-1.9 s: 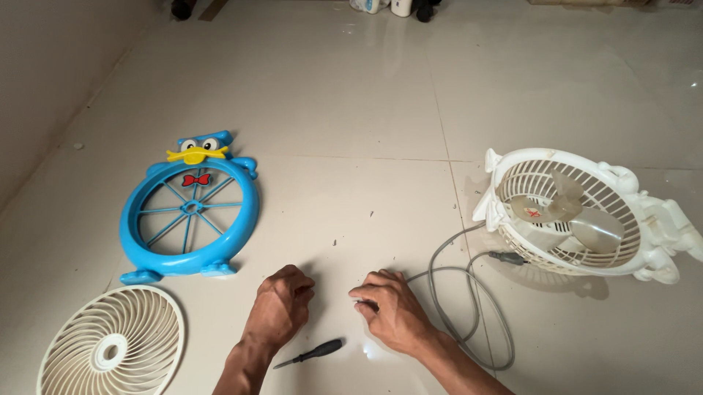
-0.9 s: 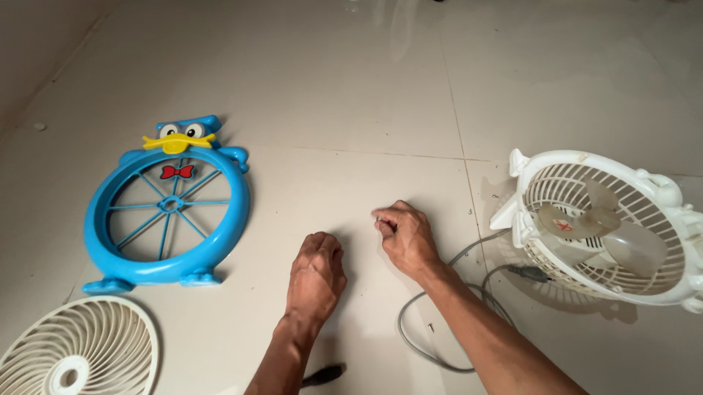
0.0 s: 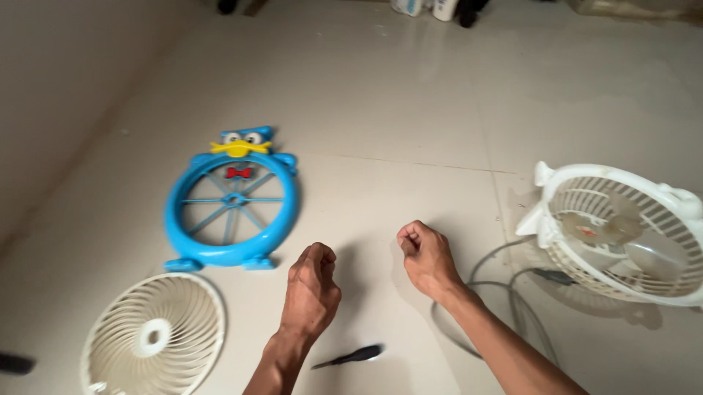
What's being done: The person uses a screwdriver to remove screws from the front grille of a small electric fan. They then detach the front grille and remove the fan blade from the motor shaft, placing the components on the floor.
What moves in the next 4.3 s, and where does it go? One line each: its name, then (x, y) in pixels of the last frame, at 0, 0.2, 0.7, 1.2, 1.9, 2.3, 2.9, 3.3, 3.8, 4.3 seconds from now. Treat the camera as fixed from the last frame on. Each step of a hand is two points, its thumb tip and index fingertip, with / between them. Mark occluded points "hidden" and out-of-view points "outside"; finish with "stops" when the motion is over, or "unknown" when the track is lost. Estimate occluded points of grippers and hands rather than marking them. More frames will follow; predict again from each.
small metal screw: (456, 316) (456, 316) (456, 316) (456, 316) hidden hidden hidden hidden hidden (336, 270)
left hand: (322, 271)/(329, 264) (280, 282)/(277, 276) (222, 342)/(223, 339) (223, 352)/(221, 338) (333, 314)/(331, 300) (446, 319)/(447, 305) (458, 330)/(460, 333) (453, 329)/(455, 337) (450, 333)/(460, 319) (340, 273)/(339, 274)
right hand: (405, 239)/(401, 240) (348, 266)/(347, 265) (248, 329)/(247, 328) (255, 337)/(245, 327) (408, 301)/(406, 281) (519, 292)/(515, 285) (499, 268)/(504, 265) (494, 263)/(497, 268) (497, 265)/(500, 267) (435, 271)/(434, 272)

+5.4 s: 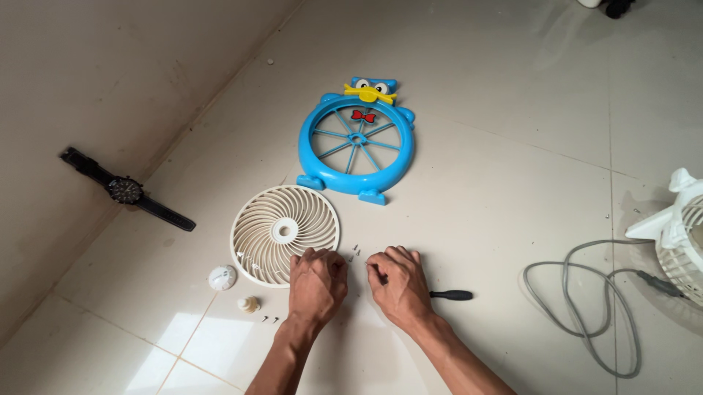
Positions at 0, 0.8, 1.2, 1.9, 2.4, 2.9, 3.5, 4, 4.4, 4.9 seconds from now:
small metal screw: hidden hidden hidden hidden hidden (542, 205) (540, 205) (538, 207) (528, 203) (396, 200)
small metal screw: hidden hidden hidden hidden hidden (546, 206) (547, 205) (547, 205) (547, 208) (458, 216)
left hand: (342, 267)/(342, 270) (435, 239)/(433, 234) (503, 249)/(499, 242) (572, 246)/(571, 243) (537, 237)/(537, 234) (512, 213)/(512, 208) (538, 209)/(536, 200) (539, 209)/(539, 208) (527, 204)/(527, 204) (395, 201)/(389, 201)
right hand: (370, 268)/(370, 268) (529, 231)/(531, 226) (621, 235)/(670, 213) (607, 219)/(633, 206) (566, 213)/(591, 198) (569, 220)/(562, 207) (549, 208)/(543, 200) (547, 209)/(544, 205) (544, 210)/(543, 212) (457, 218)/(457, 218)

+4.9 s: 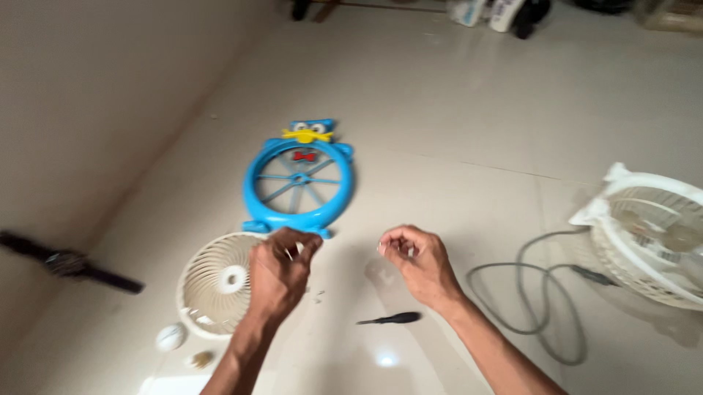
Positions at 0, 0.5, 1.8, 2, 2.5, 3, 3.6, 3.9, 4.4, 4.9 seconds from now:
white fan body with blade and cord: (654, 239) (654, 239) (654, 239) (654, 239) (701, 263) (686, 253) (572, 198) (509, 213) (477, 242) (474, 247)
small metal screw: (317, 241) (289, 309) hidden hidden hidden hidden hidden hidden hidden hidden
small metal screw: (381, 246) (308, 305) hidden hidden hidden hidden hidden hidden hidden hidden
left hand: (316, 243)/(313, 243) (282, 318)/(285, 313) (493, 231)/(479, 215) (555, 228)/(543, 213) (622, 266)/(616, 237) (579, 258)/(578, 240) (486, 215)/(456, 176) (426, 224)/(412, 201) (416, 275)/(400, 266) (419, 271)/(402, 248)
right hand: (380, 249)/(381, 248) (308, 311)/(309, 311) (613, 239)/(617, 227) (675, 270)/(683, 271) outside outside (690, 245)/(669, 231) (620, 222)/(600, 206) (567, 212)/(561, 207) (556, 213)/(553, 213)

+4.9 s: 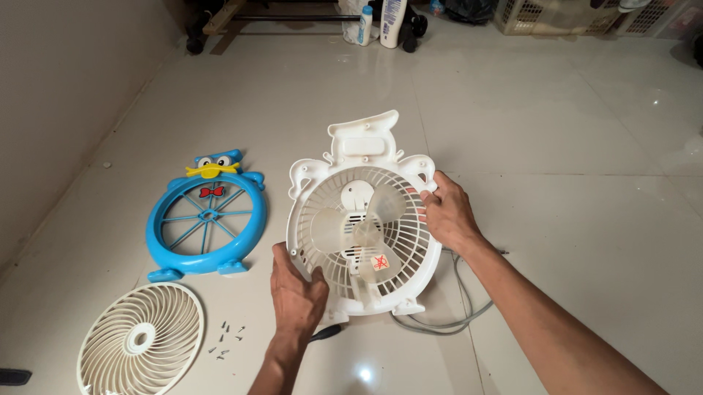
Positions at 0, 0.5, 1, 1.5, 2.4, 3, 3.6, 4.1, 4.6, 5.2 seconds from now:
white fan body with blade and cord: (365, 236) (372, 233) (383, 239) (377, 238) (380, 240) (390, 245) (391, 245) (384, 242) (383, 242) (357, 250)
left hand: (316, 269)/(296, 251) (317, 264)/(311, 255) (324, 268)/(318, 242) (322, 268)/(316, 249) (325, 270)/(317, 248) (334, 273)/(325, 245) (335, 269)/(327, 243) (333, 267)/(323, 251) (328, 265)/(321, 250) (296, 264)/(285, 241)
right hand: (424, 193)/(424, 193) (432, 195)/(448, 172) (373, 221)/(387, 247) (367, 225)/(379, 247) (369, 225)/(378, 247) (378, 229)/(386, 253) (380, 228)/(387, 252) (375, 227)/(386, 255) (371, 230)/(386, 254) (342, 237)/(369, 260)

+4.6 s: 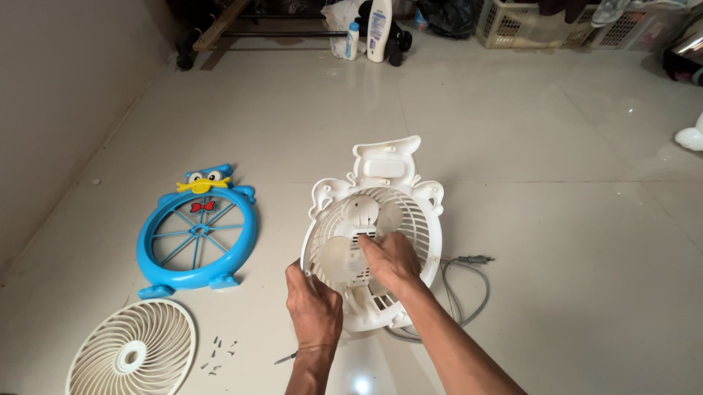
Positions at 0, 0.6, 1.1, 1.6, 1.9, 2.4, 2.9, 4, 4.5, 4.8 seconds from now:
white fan body with blade and cord: (370, 252) (345, 261) (348, 263) (354, 272) (354, 274) (354, 271) stops
left hand: (317, 277)/(310, 263) (285, 278)/(274, 255) (288, 269)/(283, 250) (297, 264)/(282, 239) (295, 287)/(291, 273) (340, 308)/(334, 299) (358, 302)/(334, 276) (361, 301)/(344, 277) (359, 311)/(348, 283) (367, 304)/(348, 292)
right hand: (359, 241)/(375, 264) (330, 250)/(357, 271) (341, 251)/(356, 271) (347, 259)/(357, 277) (345, 263)/(358, 283) (346, 259)/(365, 277) (359, 278)/(354, 246) (352, 280)/(346, 252) (351, 283)/(346, 261) (340, 269)/(349, 263)

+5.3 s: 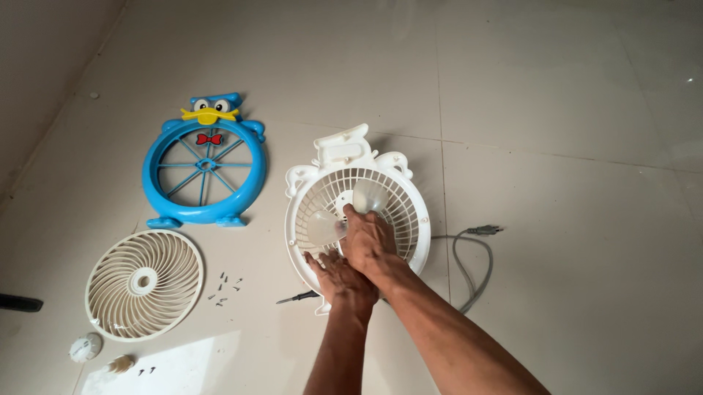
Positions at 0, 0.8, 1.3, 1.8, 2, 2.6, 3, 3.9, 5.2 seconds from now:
white fan body with blade and cord: (358, 226) (369, 230) (368, 232) (369, 230) (370, 230) (373, 232) (375, 229) (378, 233) (368, 231)
left hand: (371, 280)/(347, 248) (365, 269)/(374, 254) (374, 257)/(354, 227) (370, 268)/(364, 243) (365, 270)/(368, 256) (365, 271)/(362, 236) (367, 271)/(365, 234) (370, 279)/(365, 243) (360, 262)/(342, 223)
right hand: (344, 233)/(348, 215) (368, 238)/(352, 206) (376, 243)/(384, 219) (372, 242)/(381, 216) (372, 247)/(360, 210) (378, 242)/(368, 217) (380, 240)/(370, 213) (381, 242)/(373, 219) (400, 245)/(389, 231)

